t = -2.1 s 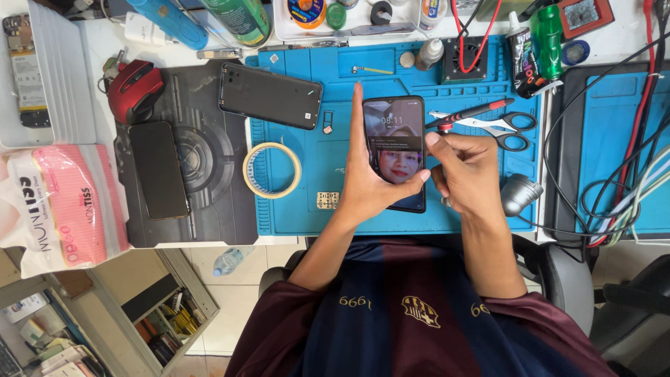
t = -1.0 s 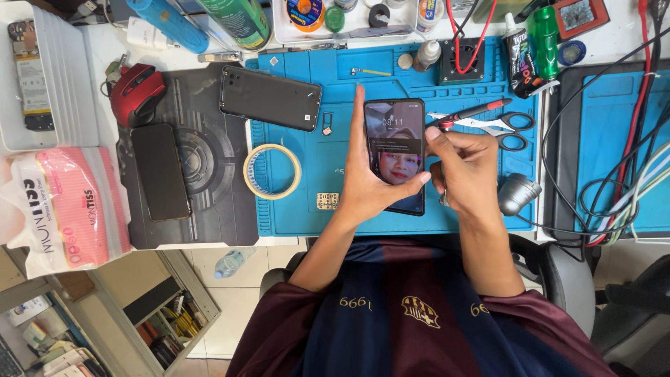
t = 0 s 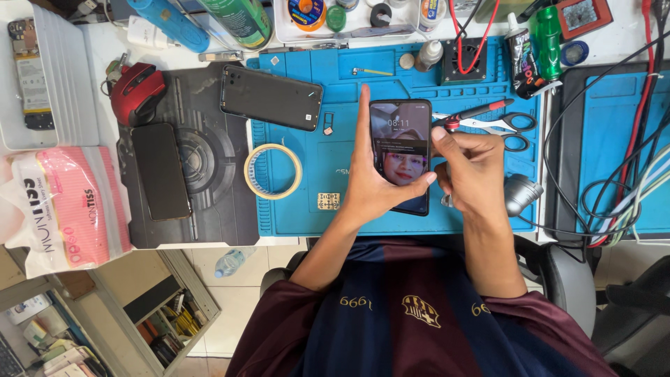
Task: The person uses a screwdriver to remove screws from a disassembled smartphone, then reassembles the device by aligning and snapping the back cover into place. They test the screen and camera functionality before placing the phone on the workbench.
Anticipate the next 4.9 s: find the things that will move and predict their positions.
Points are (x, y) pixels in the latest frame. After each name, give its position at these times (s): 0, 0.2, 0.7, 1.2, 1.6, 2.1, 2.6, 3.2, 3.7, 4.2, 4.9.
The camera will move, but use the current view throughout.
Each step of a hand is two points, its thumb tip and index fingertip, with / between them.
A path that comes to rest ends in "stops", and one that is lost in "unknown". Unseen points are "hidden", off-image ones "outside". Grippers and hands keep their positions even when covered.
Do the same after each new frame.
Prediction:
smartphone body with exposed battery: (400, 157) (399, 157) (401, 158) (397, 157) (397, 158) (393, 154) (392, 156) (372, 151) (366, 174) (378, 176) (383, 172)
silver screwdriver with red cap: (451, 126) (450, 126) (452, 126) (448, 127) (447, 127) (442, 134) (444, 136) (412, 177) (416, 198) (439, 149) (437, 155)
left hand: (432, 175)/(360, 91) (430, 175)/(359, 88) (432, 176)/(362, 91) (429, 178)/(359, 90) (430, 176)/(360, 90) (424, 174)/(356, 90) (425, 173)/(353, 89) (405, 166)/(322, 95) (399, 202)/(329, 137) (358, 209)/(342, 143) (363, 203)/(344, 148)
right hand: (439, 130)/(429, 147) (438, 130)/(427, 148) (440, 132)/(429, 147) (436, 133)/(426, 146) (435, 132)/(425, 148) (428, 148)/(418, 142) (426, 154)/(419, 144) (415, 186)/(394, 169) (398, 234)/(382, 180) (404, 215)/(411, 152) (414, 206)/(413, 152)

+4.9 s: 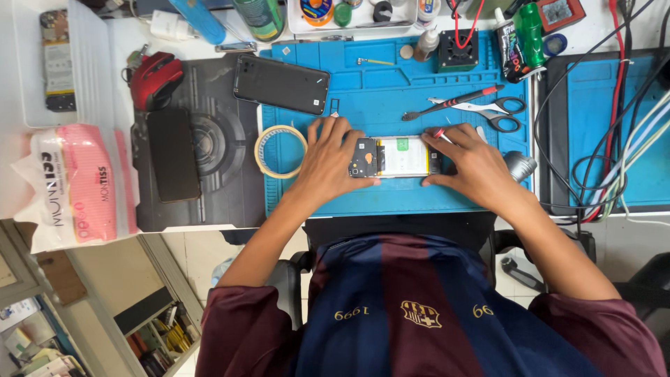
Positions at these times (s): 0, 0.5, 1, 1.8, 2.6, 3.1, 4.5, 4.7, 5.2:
smartphone body with exposed battery: (396, 157) (393, 151) (395, 145) (393, 136) (408, 137) stops
blue phone back cover with black inside: (281, 85) (281, 85) (281, 85) (281, 85) (281, 85) (279, 83) (410, 125) (414, 116) (411, 124)
silver screwdriver with red cap: (446, 139) (466, 138) (441, 125) (454, 110) (436, 112) (433, 107) (442, 98) stops
left hand: (376, 188)/(360, 137) (366, 168)/(347, 107) (332, 116)/(336, 94) (374, 170)/(383, 119) (336, 117)/(333, 70) (262, 115)/(266, 44) (382, 119)/(382, 104) (384, 118)/(383, 107) (385, 137)/(385, 113)
right hand: (426, 188)/(424, 137) (456, 132)/(452, 107) (424, 170)/(424, 123) (455, 133)/(441, 112) (461, 122)/(445, 114) (445, 114)/(443, 106) (454, 121)/(447, 106) (460, 110)/(455, 98) (454, 118)/(445, 108)

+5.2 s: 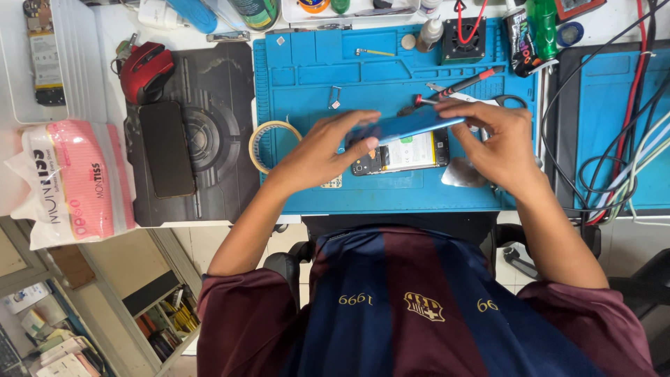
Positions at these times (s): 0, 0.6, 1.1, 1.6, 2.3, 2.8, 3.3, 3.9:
smartphone body with exposed battery: (401, 155) (401, 155) (401, 155) (401, 155) (401, 146) (393, 186) (346, 173) (344, 146)
blue phone back cover with black inside: (406, 127) (405, 123) (398, 94) (377, 55) (513, 60) (525, 71) (541, 79) (518, 90)
left hand: (377, 142)/(379, 115) (352, 103)/(363, 82) (330, 81)/(340, 60) (294, 27)/(292, 43) (376, 175)/(387, 113) (373, 220)/(374, 160) (324, 218)/(306, 149) (313, 190)/(303, 122)
right hand: (452, 121)/(442, 110) (459, 123)/(453, 107) (481, 102)/(465, 79) (466, 69)/(474, 32) (570, 91)/(583, 64) (578, 100)/(587, 74) (589, 104)/(569, 101) (577, 112)/(589, 80)

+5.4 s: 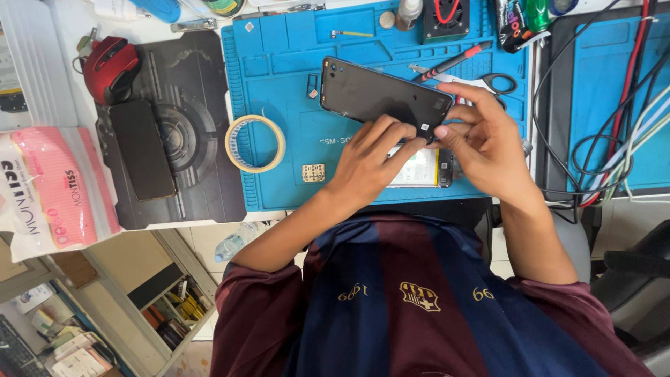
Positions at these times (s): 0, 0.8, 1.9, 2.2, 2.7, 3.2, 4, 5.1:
blue phone back cover with black inside: (385, 98) (382, 124) (383, 129) (383, 129) (385, 129) (386, 135) (383, 145) (395, 144)
left hand: (406, 157)/(422, 137) (360, 97)/(358, 85) (361, 104)/(356, 100) (361, 106)/(358, 100) (368, 102)/(363, 93) (366, 114)/(372, 99) (371, 121)/(357, 113) (373, 122)/(380, 115)
right hand: (437, 132)/(440, 85) (433, 131)/(424, 94) (431, 146)/(425, 102) (431, 144)/(424, 100) (434, 143)/(428, 99) (437, 145)/(430, 105) (439, 154)/(426, 114) (459, 139)/(445, 109)

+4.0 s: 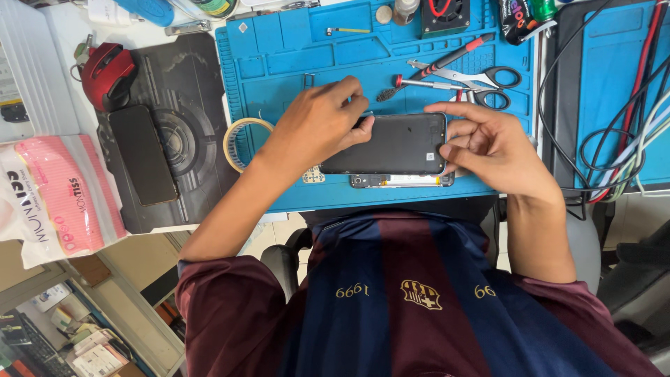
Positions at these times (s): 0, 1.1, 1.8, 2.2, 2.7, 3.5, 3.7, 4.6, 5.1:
blue phone back cover with black inside: (383, 145) (395, 143) (390, 145) (391, 144) (390, 138) (386, 144) (388, 141) (386, 144) (395, 121)
left hand: (370, 120)/(356, 112) (372, 121)/(379, 114) (374, 109)/(373, 111) (381, 113)/(376, 114) (370, 113)/(372, 107) (368, 123)/(369, 106) (373, 117)/(371, 106) (350, 123)/(371, 95) (362, 150)/(346, 66)
right hand: (442, 152)/(427, 111) (461, 135)/(447, 104) (455, 144)/(442, 107) (456, 145)/(445, 105) (458, 144)/(448, 102) (448, 154)/(438, 111) (450, 149)/(442, 108) (441, 159)/(432, 113) (453, 141)/(449, 97)

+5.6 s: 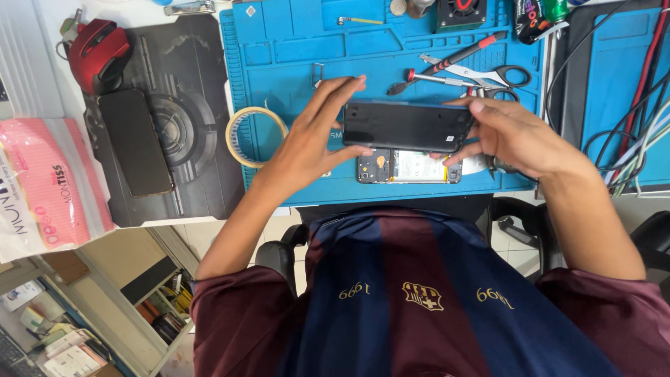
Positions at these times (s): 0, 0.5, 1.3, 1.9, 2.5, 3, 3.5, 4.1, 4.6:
smartphone body with exposed battery: (408, 168) (408, 168) (404, 164) (411, 164) (414, 150) (404, 140) (404, 137) (438, 131) (440, 143)
blue phone back cover with black inside: (406, 127) (403, 153) (407, 161) (413, 161) (414, 145) (404, 137) (404, 135) (438, 130) (440, 140)
left hand: (370, 157)/(363, 78) (358, 181)/(366, 120) (366, 197)/(374, 141) (372, 190)/(384, 128) (379, 159)/(384, 138) (375, 149)/(380, 131) (379, 145)/(382, 131) (435, 143)/(433, 118) (412, 144)/(408, 133)
right hand: (475, 98)/(440, 107) (451, 190)/(426, 154) (451, 192)/(433, 157) (453, 194)/(439, 159) (459, 157)/(453, 139) (424, 148)/(430, 130) (426, 148)/(430, 128) (475, 133)/(469, 119) (472, 151)/(488, 130)

